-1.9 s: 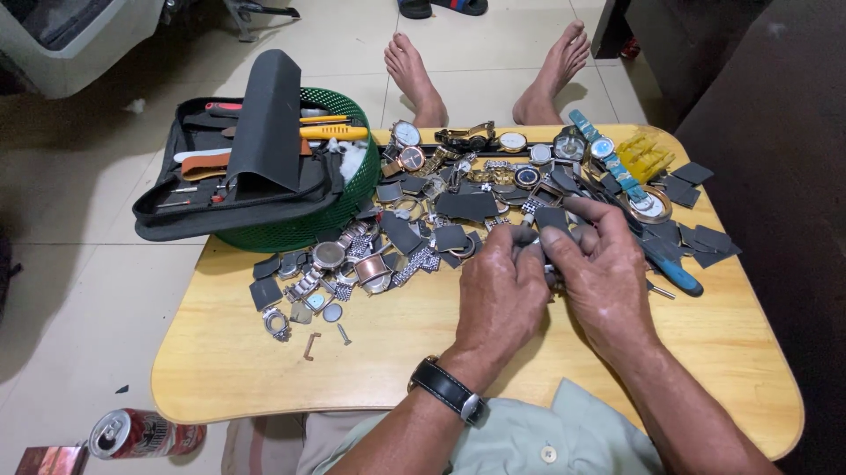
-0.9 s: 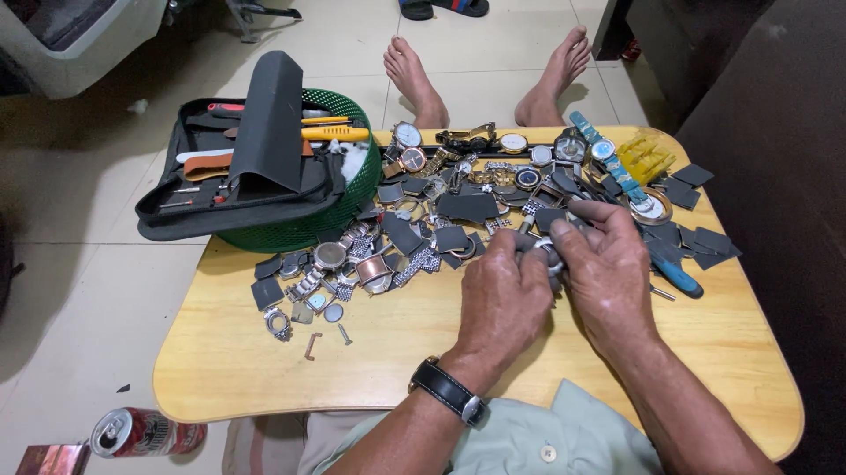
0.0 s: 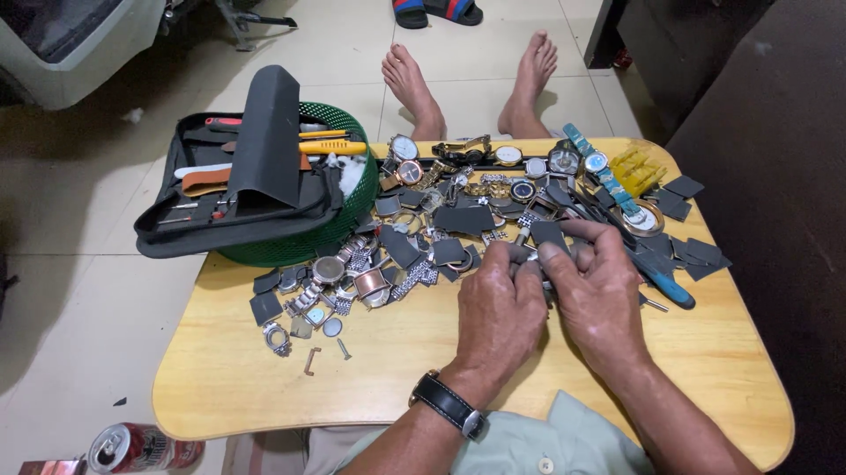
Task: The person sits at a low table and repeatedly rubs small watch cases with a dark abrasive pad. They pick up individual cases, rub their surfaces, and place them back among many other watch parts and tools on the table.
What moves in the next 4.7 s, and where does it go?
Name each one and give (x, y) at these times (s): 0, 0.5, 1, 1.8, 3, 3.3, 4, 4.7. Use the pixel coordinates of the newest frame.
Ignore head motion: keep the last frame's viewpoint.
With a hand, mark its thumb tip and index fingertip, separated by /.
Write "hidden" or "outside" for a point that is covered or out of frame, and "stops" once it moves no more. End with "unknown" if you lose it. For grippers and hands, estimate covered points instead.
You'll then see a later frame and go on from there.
silver watch case: (541, 269) (548, 272) (540, 272) (551, 282) (540, 277) (540, 276) (520, 266) (530, 263)
left hand: (523, 268)/(530, 265) (534, 271)/(541, 262) (526, 269)/(528, 262) (534, 277)/(545, 270) (521, 272)/(531, 264) (521, 276)/(532, 261) (505, 269)/(506, 243) (519, 268)/(524, 248)
right hand: (547, 249)/(564, 223) (559, 245)/(575, 222) (546, 261)/(562, 228) (552, 243)/(567, 227) (545, 257)/(560, 240) (552, 253)/(573, 227) (530, 245)/(539, 231) (543, 229)/(560, 219)

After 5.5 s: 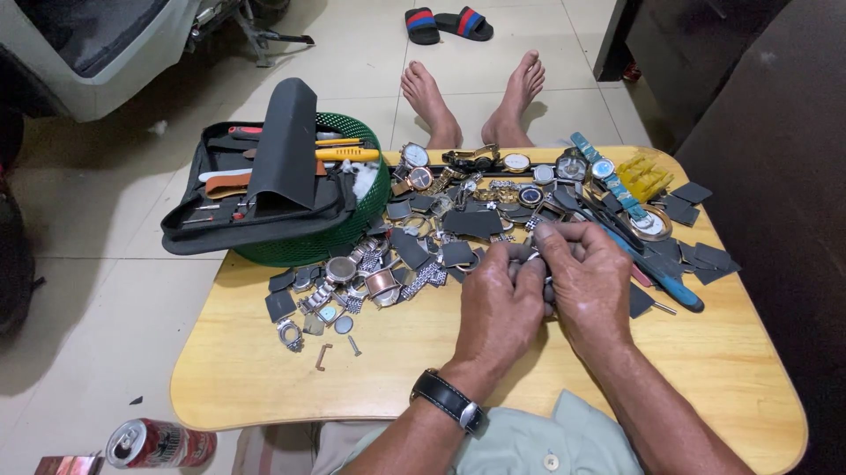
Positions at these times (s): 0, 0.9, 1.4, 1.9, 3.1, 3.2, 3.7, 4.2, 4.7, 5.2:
silver watch case: (541, 269) (523, 260) (538, 268) (526, 263) (541, 273) (532, 267) (532, 264) (526, 262) (536, 263) (522, 260)
left hand: (529, 263)/(532, 257) (506, 259)/(516, 252) (525, 261)/(535, 270) (515, 256)/(520, 251) (525, 265)/(533, 261) (520, 262)/(528, 257) (520, 266)/(528, 255) (505, 263)/(515, 253) (522, 267)/(528, 252) (505, 261)/(512, 246)
right hand: (542, 228)/(545, 230) (532, 249)/(548, 219) (548, 232)/(562, 216) (536, 246)/(550, 221) (541, 238)/(556, 224) (536, 245)/(552, 224) (538, 239)/(559, 219) (537, 249)/(551, 224) (556, 235)/(571, 222) (538, 245)/(555, 223)

